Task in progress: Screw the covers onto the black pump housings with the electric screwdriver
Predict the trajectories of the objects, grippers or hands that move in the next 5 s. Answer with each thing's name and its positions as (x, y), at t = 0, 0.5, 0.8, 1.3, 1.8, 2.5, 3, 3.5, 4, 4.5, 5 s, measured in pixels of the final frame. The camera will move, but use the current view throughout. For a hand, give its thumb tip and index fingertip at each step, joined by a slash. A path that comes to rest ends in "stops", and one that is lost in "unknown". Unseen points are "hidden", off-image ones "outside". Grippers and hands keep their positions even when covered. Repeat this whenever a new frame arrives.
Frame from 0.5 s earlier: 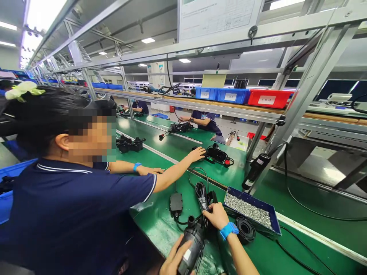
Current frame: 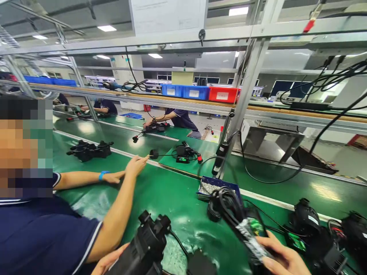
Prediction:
black pump housing: hidden (212, 208) (219, 202) (222, 204) (221, 201) stops
coiled black power cable: (244, 225) (282, 223) stops
right hand: (261, 255)/(253, 243) (286, 234)/(285, 230) (214, 225)/(219, 196) (220, 222)/(222, 196) (217, 197)/(221, 198) (233, 200)/(234, 201) (235, 212)/(228, 206) (225, 193)/(224, 198) (228, 192)/(228, 194) (230, 193)/(228, 196) (231, 197)/(227, 198)

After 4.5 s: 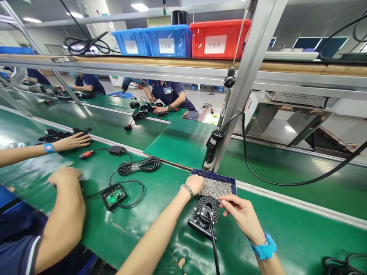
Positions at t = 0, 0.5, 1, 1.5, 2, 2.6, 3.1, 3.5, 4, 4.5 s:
black electric screwdriver: (213, 150) (213, 150) (213, 150) (213, 150) (213, 150) (289, 175) (265, 188) (266, 185) (269, 190) (223, 173)
left hand: (206, 187)/(203, 185) (205, 188)/(205, 188) (203, 197)/(205, 197) (212, 248)/(199, 201) (214, 243)/(204, 204) (216, 241)/(208, 209) (216, 239)/(207, 208) (217, 239)/(208, 208) (217, 239)/(209, 208) (220, 243)/(211, 209)
right hand: (221, 201)/(219, 202) (221, 204)/(217, 205) (218, 216)/(215, 203) (218, 205)/(212, 200) (211, 157)/(214, 144) (342, 173)/(259, 152) (317, 211)/(224, 178) (323, 209)/(228, 178) (335, 216)/(231, 181) (270, 187)/(198, 168)

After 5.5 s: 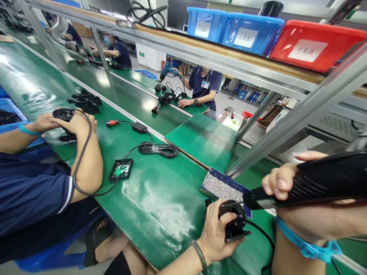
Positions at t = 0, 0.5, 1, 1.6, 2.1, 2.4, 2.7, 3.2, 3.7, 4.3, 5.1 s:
black pump housing: (231, 221) (230, 220) (231, 221) (232, 216) (231, 218) (229, 217) (228, 215) (229, 215) (233, 229) (235, 267) (245, 265)
black electric screwdriver: (295, 173) (281, 166) (281, 168) outside outside outside (333, 207) outside (255, 160) stops
left hand: (242, 239)/(235, 215) (243, 238)/(236, 216) (242, 239)/(236, 216) (244, 236)/(231, 211) (225, 223)/(246, 212) (233, 227)/(240, 212) (232, 224)/(237, 212) (232, 229)/(241, 211) (231, 237)/(233, 198) (249, 237)/(243, 218) (242, 241)/(239, 217)

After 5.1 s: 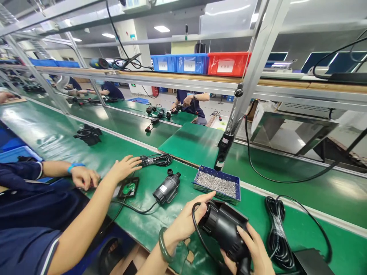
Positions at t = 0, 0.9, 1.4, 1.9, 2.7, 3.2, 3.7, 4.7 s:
black pump housing: (225, 231) (265, 221) hidden hidden hidden hidden hidden hidden
black pump housing: (167, 189) (167, 189) (167, 189) (170, 191) (214, 204) stops
left hand: (209, 203)/(216, 194) (214, 242)/(226, 230) (189, 218)/(193, 211) (167, 199)/(166, 186) (202, 181)/(206, 182) (210, 184)/(208, 181) (202, 178)/(204, 176) (202, 200)/(205, 205)
right hand: (226, 245)/(234, 228) (262, 218)/(278, 207) unknown

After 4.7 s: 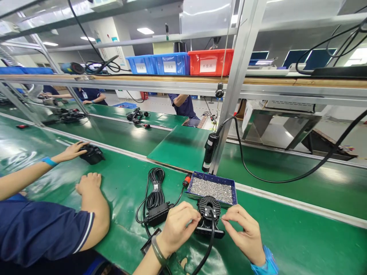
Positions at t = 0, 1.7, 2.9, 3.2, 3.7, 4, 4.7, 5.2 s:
black electric screwdriver: (210, 151) (210, 151) (210, 151) (210, 151) (231, 160) (265, 168) (250, 176) (261, 174)
left hand: (196, 215)/(199, 222) (208, 189)/(204, 186) (203, 198)/(204, 199) (202, 199)/(206, 201) (216, 248)/(209, 204) (216, 239)/(208, 206) stops
right hand: (225, 218)/(223, 221) (219, 198)/(223, 200) (223, 207)/(216, 205) (222, 178)/(218, 170) (217, 157)/(225, 147) (301, 161)/(248, 153) (293, 182)/(223, 174) (348, 179)/(235, 165)

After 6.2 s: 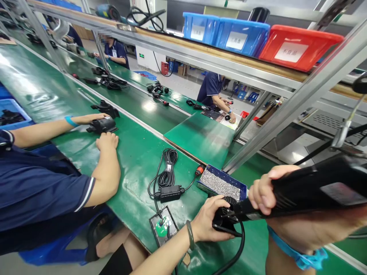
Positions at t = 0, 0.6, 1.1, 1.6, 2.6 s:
black pump housing: (228, 217) (228, 216) (229, 216) (228, 213) (227, 209)
black electric screwdriver: (307, 189) (275, 162) (272, 166) outside (352, 215)
left hand: (234, 242)/(228, 206) (243, 234)/(230, 207) (243, 233)/(231, 208) (235, 218)/(234, 200) (230, 220)/(242, 202)
right hand: outside/(283, 178) (356, 173)/(252, 156) (345, 174)/(248, 160) unknown

